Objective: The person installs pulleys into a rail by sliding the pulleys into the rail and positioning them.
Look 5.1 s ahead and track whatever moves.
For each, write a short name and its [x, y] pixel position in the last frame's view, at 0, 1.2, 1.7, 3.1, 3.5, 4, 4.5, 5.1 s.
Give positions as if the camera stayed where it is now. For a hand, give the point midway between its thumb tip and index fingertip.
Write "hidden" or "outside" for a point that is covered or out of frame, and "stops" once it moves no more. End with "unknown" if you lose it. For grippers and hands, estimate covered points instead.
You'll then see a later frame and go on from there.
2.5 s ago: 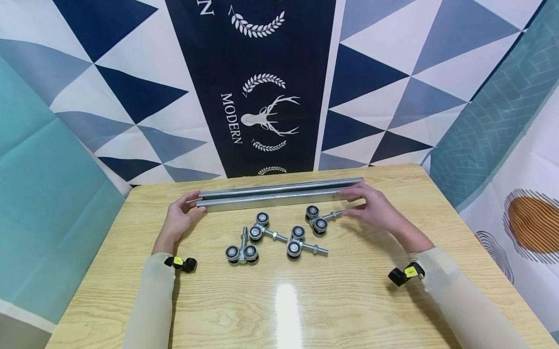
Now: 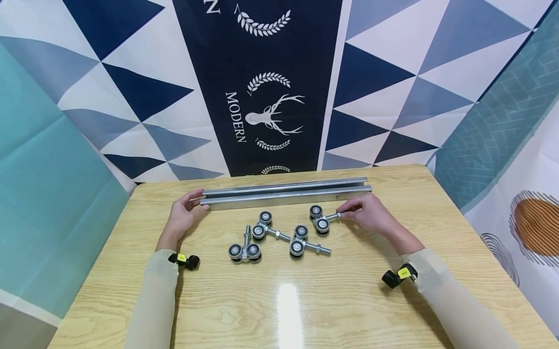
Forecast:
metal four-wheel pulley with bolt: [323, 218] [333, 216] [335, 215] [344, 215] stops
right hand: [349, 215] [359, 206] [359, 202] [355, 193] [349, 197] [343, 206] [347, 209] [348, 210]

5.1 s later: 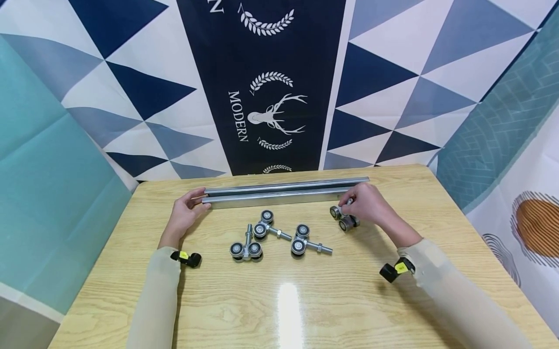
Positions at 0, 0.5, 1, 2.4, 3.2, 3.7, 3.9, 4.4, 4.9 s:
metal four-wheel pulley with bolt: [345, 216] [349, 212] [356, 204] [384, 188] [391, 185] [388, 188] stops
right hand: [349, 210] [355, 203] [364, 196] [394, 181] [403, 178] [400, 183] [401, 184] [401, 184] [399, 178]

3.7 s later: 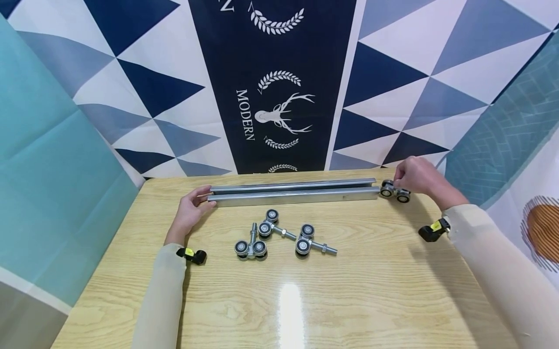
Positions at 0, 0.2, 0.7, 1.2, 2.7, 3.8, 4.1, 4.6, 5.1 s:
right hand: [406, 185] [407, 186] [408, 186] [406, 180] [408, 184] [396, 181] [394, 181] [397, 171] [399, 171]

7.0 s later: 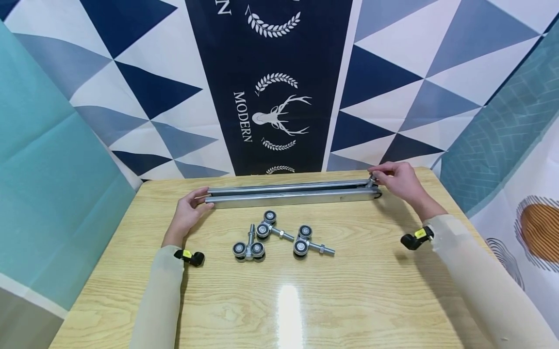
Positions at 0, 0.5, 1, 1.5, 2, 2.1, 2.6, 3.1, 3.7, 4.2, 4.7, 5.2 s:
metal four-wheel pulley with bolt: [372, 184] [352, 183] [340, 183] [324, 184] [306, 185] [302, 185] [287, 188] [269, 188] [247, 190] [235, 193] [226, 192] [222, 191]
right hand: [379, 172] [361, 173] [350, 173] [334, 177] [314, 177] [311, 178] [295, 178] [277, 180] [253, 180] [240, 181] [231, 181] [227, 181]

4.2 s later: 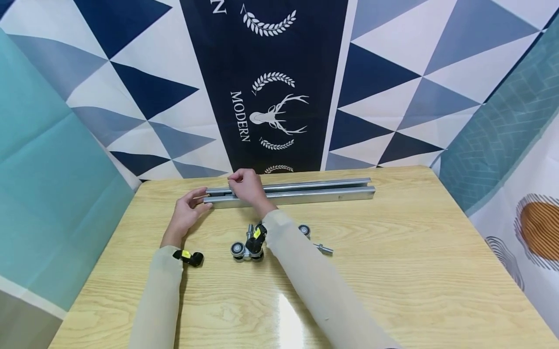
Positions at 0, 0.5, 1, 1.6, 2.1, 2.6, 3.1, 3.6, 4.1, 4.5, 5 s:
metal four-wheel pulley with bolt: [233, 193] [225, 192] [220, 191] stops
right hand: [238, 181] [229, 181] [225, 181] [225, 181] [222, 182] [223, 181] [221, 177] [226, 181] [239, 182] [251, 189] [271, 202]

